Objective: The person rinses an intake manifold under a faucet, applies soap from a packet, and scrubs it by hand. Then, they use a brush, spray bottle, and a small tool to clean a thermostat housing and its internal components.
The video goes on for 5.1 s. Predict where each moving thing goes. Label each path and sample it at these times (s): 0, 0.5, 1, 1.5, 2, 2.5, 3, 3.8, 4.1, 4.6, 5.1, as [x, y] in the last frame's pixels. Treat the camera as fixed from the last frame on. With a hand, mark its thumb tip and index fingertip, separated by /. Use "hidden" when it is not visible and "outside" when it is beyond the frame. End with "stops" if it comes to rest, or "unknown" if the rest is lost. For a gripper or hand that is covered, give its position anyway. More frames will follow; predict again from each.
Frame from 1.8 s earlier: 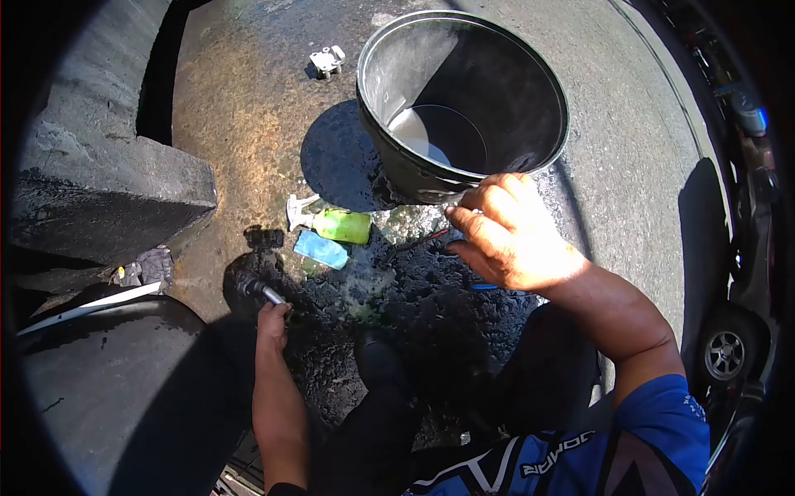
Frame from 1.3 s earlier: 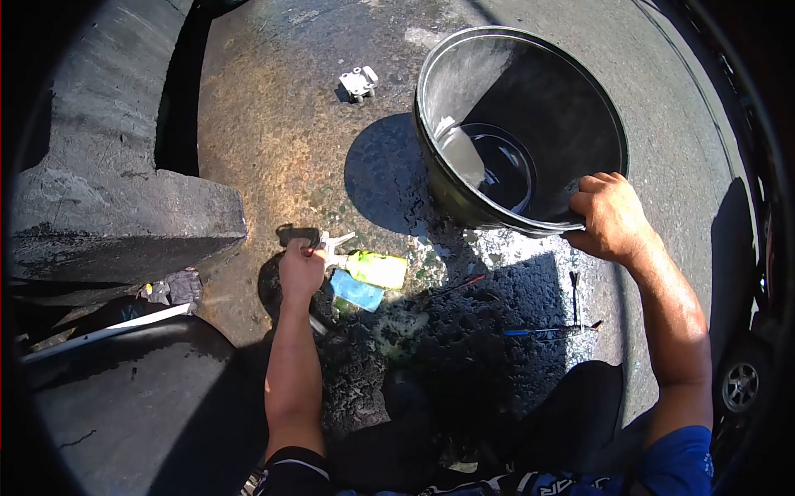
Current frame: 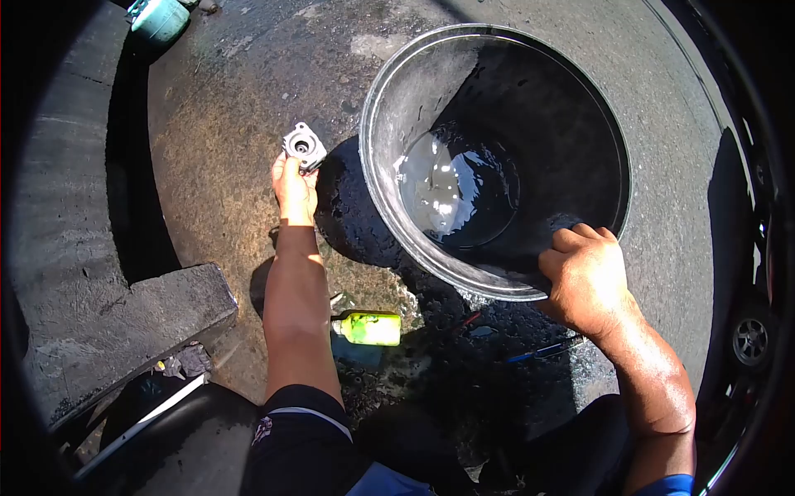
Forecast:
black plastic bucket: [493, 164] [494, 144] [473, 152] [480, 148] stops
aluminum thermostat housing: [303, 148] [276, 375] [296, 483] [315, 473] [325, 442] [324, 437] [337, 436] [343, 431] [336, 435] [339, 446] [324, 466]
spray bottle of yellow-green cleaner: [366, 329] [366, 329] [366, 329] [361, 331] [405, 356] [399, 417] [402, 399] [404, 389] [414, 380] stops
left hand: [299, 155]/[294, 145] [259, 341]/[287, 300] [279, 445]/[289, 419] [306, 458]/[313, 437] [328, 423]/[322, 417] [305, 418]/[320, 410] [318, 407]/[333, 408] [315, 430]/[316, 403] [306, 429]/[311, 405] [309, 428]/[318, 407] [322, 436]/[318, 416]
right hand: [553, 292]/[554, 274] [544, 289]/[548, 267] [527, 300]/[525, 275] [339, 341]/[324, 307] [373, 379]/[352, 357] [364, 438]/[359, 425] [372, 443]/[364, 431] [433, 406]/[426, 394] [566, 365]/[563, 359] [571, 364]/[568, 360] [574, 362]/[574, 355]

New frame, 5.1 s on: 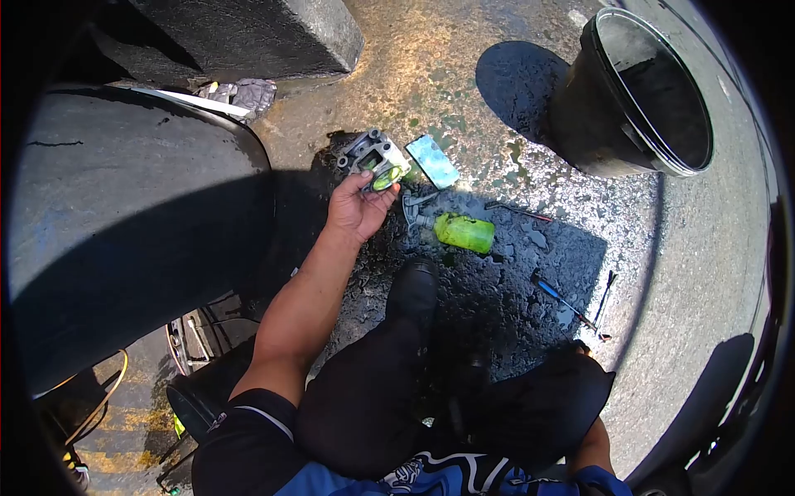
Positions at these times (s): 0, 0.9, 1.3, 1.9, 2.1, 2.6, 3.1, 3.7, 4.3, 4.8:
aluminum thermostat housing: [375, 161] [385, 150] [387, 137] [403, 142] [410, 145] [406, 146] [408, 146] [404, 158] [407, 161] [397, 164]
thin metal cleaning tool: hidden [599, 327] [487, 194] [443, 178] [443, 171] [432, 181] [441, 186] [438, 201] [443, 206] [437, 215]
left hand: [366, 172]/[377, 157] [365, 150]/[386, 141] [359, 138]/[384, 125] [370, 134]/[399, 123] [373, 136]/[402, 126] [371, 136]/[401, 128] [382, 136]/[415, 133] [370, 138]/[411, 139] [377, 152]/[393, 133] [358, 150]/[397, 133]
right hand: [575, 346]/[579, 340] [601, 334]/[595, 329] [525, 218]/[528, 237] [459, 192]/[477, 219] [455, 186]/[470, 215] [444, 195]/[457, 223] [453, 206]/[466, 239] [452, 218]/[472, 253] [465, 223]/[492, 244] [451, 227]/[471, 243]

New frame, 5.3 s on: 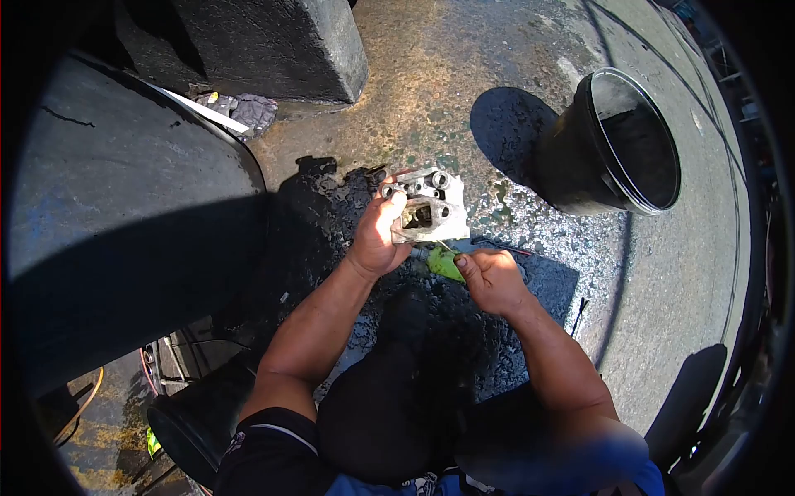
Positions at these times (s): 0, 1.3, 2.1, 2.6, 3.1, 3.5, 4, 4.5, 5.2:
aluminum thermostat housing: [425, 206] [413, 184] [422, 187] [417, 186] [373, 202] [355, 221] [374, 232] [398, 241] [397, 241]
thin metal cleaning tool: [447, 249] [443, 233] [454, 227] [444, 226] [486, 302] [499, 288] [499, 288] [499, 288] hidden
long blue-handled brush: hidden hidden hidden hidden hidden [544, 331] [544, 331] [552, 336] [625, 354]
left hand: [393, 189]/[419, 171] [396, 182]/[395, 165] [411, 187]/[392, 173] [406, 184]/[393, 171] [362, 204]/[361, 186] [344, 224]/[354, 208] [358, 228]/[373, 218] [384, 238]/[393, 222] [396, 227]/[387, 216]
right hand: [456, 262]/[470, 278] [454, 252]/[467, 272] [453, 241]/[465, 262] [446, 241]/[454, 263] [489, 298]/[505, 298] [548, 297]/[547, 292] [554, 340]/[546, 354] [552, 329]/[544, 334] [622, 375]/[626, 359]

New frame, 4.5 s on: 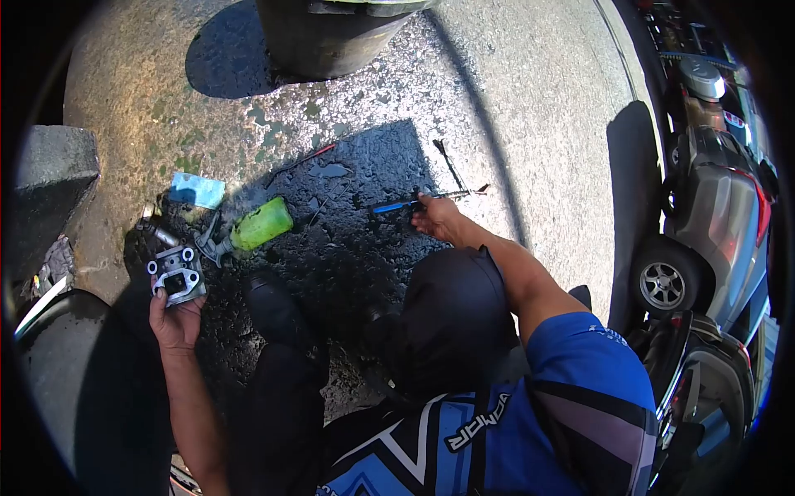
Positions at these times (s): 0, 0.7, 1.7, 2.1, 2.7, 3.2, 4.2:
aluminum thermostat housing: [176, 275] [181, 270] [185, 290] [185, 281] [180, 277] [183, 267] [166, 287]
long blue-handled brush: [429, 201] [527, 170] [208, 278] [203, 289] [188, 288] [185, 266] [197, 280]
left hand: [159, 291]/[163, 262] [164, 267]/[164, 253] [201, 298]/[162, 283] [205, 298]/[170, 276] [197, 290]/[161, 274] [198, 275]/[170, 268] [181, 293]/[155, 284]
right hand: [423, 195]/[419, 206] [540, 195]/[533, 174] [250, 248]/[233, 250] [242, 265]/[228, 265] [229, 272]/[213, 269] [216, 247]/[199, 243] [238, 273]/[224, 266]

